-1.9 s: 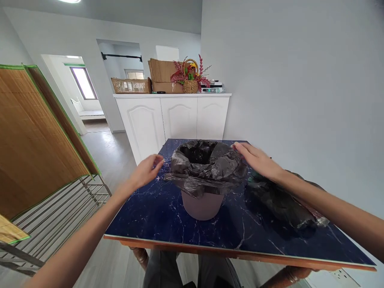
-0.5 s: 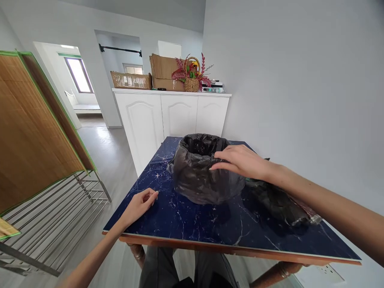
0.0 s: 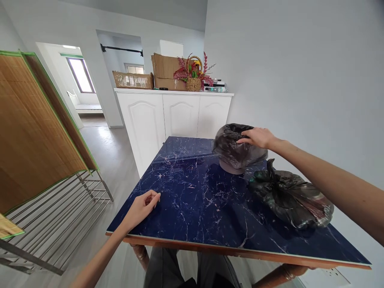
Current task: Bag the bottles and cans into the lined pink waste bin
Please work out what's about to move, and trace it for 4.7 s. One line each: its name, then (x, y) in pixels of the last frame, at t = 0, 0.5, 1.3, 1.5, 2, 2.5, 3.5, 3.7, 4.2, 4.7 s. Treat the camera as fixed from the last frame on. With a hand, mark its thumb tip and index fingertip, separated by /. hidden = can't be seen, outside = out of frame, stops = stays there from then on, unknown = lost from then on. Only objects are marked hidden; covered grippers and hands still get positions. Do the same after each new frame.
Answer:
pink waste bin with black liner: (238, 148) (255, 146) (259, 145) stops
left hand: (162, 195)/(157, 204) (162, 194)/(157, 203) (166, 192)/(163, 193) (172, 191)/(170, 181) (184, 169)/(180, 162) (183, 172)/(180, 164) (182, 173)/(181, 165) (182, 173)/(181, 165) (187, 176)/(186, 165) (187, 176)/(187, 166)
right hand: (236, 141)/(241, 139) (258, 139)/(261, 132) (219, 182)/(217, 174) stops

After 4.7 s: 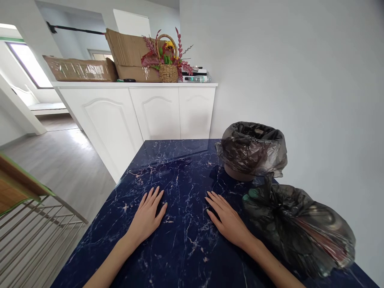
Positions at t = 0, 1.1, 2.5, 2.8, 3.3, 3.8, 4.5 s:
loose black plastic bag: (298, 226) hidden (189, 196) (189, 199) (195, 195) (196, 194) (185, 198)
clear water bottle with teal cap: hidden hidden hidden hidden (193, 209) (191, 210) (186, 213)
left hand: (166, 206)/(165, 190) (182, 219)/(185, 204) (169, 204)/(166, 194) (169, 207)/(167, 197) (157, 203)/(156, 197) (172, 207)/(167, 195) (157, 200)/(158, 193)

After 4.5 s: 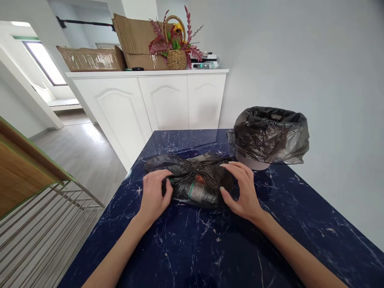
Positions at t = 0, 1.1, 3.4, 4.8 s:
loose black plastic bag: (195, 181) (196, 184) (180, 189) (181, 192)
clear water bottle with teal cap: (197, 192) (185, 190) (109, 154) (125, 172)
orange soda can: (200, 179) (200, 189) stops
left hand: (168, 180)/(169, 174) (177, 193)/(169, 179) (90, 131)/(80, 131) (143, 174)/(144, 168)
right hand: (223, 186)/(224, 167) (216, 193)/(210, 189) (211, 198)/(206, 197) (212, 199)/(199, 190)

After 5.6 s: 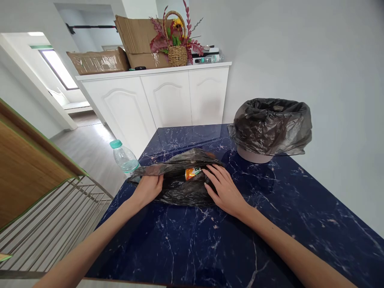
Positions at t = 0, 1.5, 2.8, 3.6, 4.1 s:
loose black plastic bag: (180, 179) (173, 187) (182, 182) (200, 179) (193, 185)
orange soda can: (193, 173) (193, 173) (193, 173) (209, 174) (211, 179)
right hand: (207, 185)/(202, 170) (208, 185)/(204, 171) (208, 188)/(197, 184) (215, 173)/(216, 176) (208, 190)/(202, 174)

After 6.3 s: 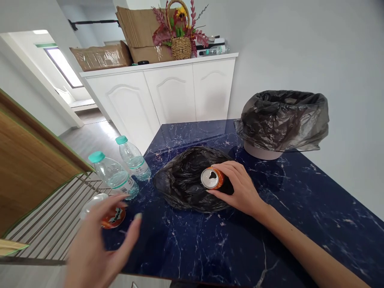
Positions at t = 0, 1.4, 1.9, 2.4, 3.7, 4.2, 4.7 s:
loose black plastic bag: (191, 179) (191, 179) (191, 179) (191, 179) (227, 205) (227, 214) (227, 222)
orange soda can: (212, 178) (191, 183) (134, 217) (75, 253) (86, 239) stops
left hand: (136, 218)/(122, 193) (196, 190)/(182, 174) unknown
right hand: (210, 190)/(212, 167) (206, 201)/(208, 169) (208, 196)/(205, 172) (209, 195)/(205, 174) (264, 222)/(249, 205) unknown

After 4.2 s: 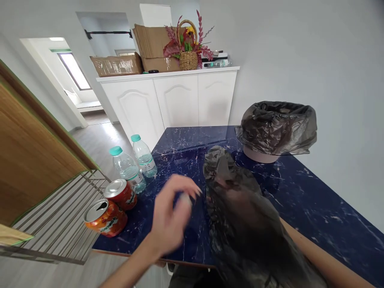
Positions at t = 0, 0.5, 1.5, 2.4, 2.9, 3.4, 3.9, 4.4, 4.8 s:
loose black plastic bag: (227, 204) (227, 212) (210, 216) (222, 199) (218, 196) (244, 165) (219, 198) (211, 192) (217, 188)
left hand: (197, 205)/(202, 196) (189, 169)/(190, 175) (195, 172)/(192, 171) (163, 182)/(162, 178) (172, 165)/(170, 160) (170, 172)/(165, 166) (181, 196)/(186, 186) (179, 207)/(176, 187) (175, 205)/(168, 183)

